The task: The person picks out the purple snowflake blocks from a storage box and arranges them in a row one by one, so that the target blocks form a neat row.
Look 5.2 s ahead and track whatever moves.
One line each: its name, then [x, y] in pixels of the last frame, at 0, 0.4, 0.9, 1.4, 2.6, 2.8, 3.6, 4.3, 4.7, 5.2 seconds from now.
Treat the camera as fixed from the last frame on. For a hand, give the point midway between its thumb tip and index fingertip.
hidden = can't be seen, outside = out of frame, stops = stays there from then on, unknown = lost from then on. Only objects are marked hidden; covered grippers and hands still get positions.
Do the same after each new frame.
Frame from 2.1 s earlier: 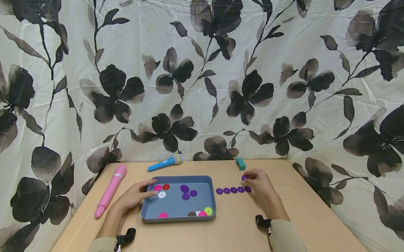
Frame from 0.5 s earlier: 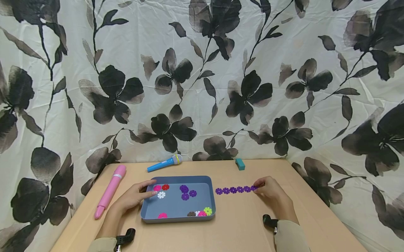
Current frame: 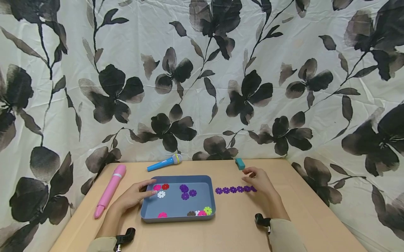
purple snowflake block: [193, 193] [193, 193] [193, 193] [193, 193] [194, 197] [196, 196] [218, 177] [238, 173] [252, 177] [261, 184]
right hand: [242, 176] [224, 174] [208, 179] [195, 185] [193, 200] [194, 198] [216, 178] [238, 174] [252, 178] [261, 185]

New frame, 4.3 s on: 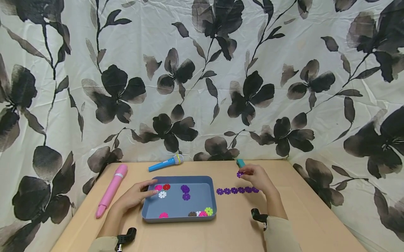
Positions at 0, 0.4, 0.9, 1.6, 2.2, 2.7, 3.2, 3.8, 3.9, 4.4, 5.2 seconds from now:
purple snowflake block: [239, 174] [253, 178] [262, 185] [262, 189] stops
right hand: [239, 175] [253, 179] [263, 186] [263, 188] [250, 170] [218, 173] [197, 183] [184, 196] [183, 198] [185, 201] [188, 203]

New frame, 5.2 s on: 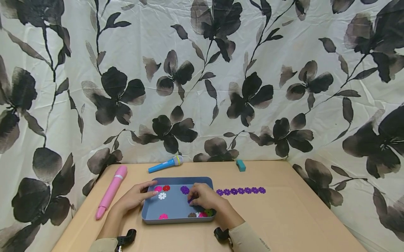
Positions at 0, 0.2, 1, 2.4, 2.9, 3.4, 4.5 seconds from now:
purple snowflake block: [190, 202] [191, 201] [217, 179] [253, 176] [265, 182] [269, 188] [269, 190]
right hand: [188, 204] [188, 201] [215, 180] [255, 176] [266, 183] [270, 189] [229, 171]

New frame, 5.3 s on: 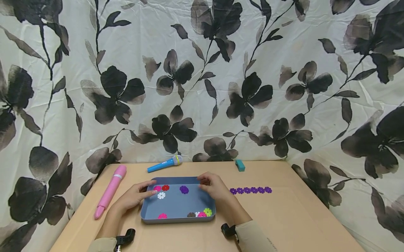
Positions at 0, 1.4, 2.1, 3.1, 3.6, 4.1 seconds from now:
purple snowflake block: [184, 189] [186, 195] [200, 186] [252, 176] [264, 179] [274, 184]
right hand: [197, 184] [183, 197] [199, 188] [253, 176] [266, 180] [274, 186]

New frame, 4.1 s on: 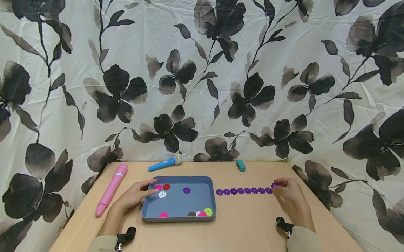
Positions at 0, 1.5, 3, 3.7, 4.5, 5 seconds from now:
purple snowflake block: [186, 190] [186, 190] [186, 190] [187, 191] [189, 195] [201, 181]
right hand: [274, 187] [248, 168] [183, 186] [183, 194] [186, 196] [198, 183]

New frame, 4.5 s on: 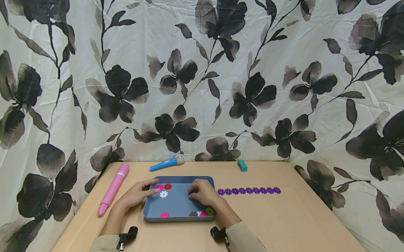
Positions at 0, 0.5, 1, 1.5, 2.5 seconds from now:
purple snowflake block: [191, 195] [202, 181] [227, 174] [253, 170] [278, 181]
right hand: [187, 195] [199, 183] [226, 175] [252, 170] [277, 181]

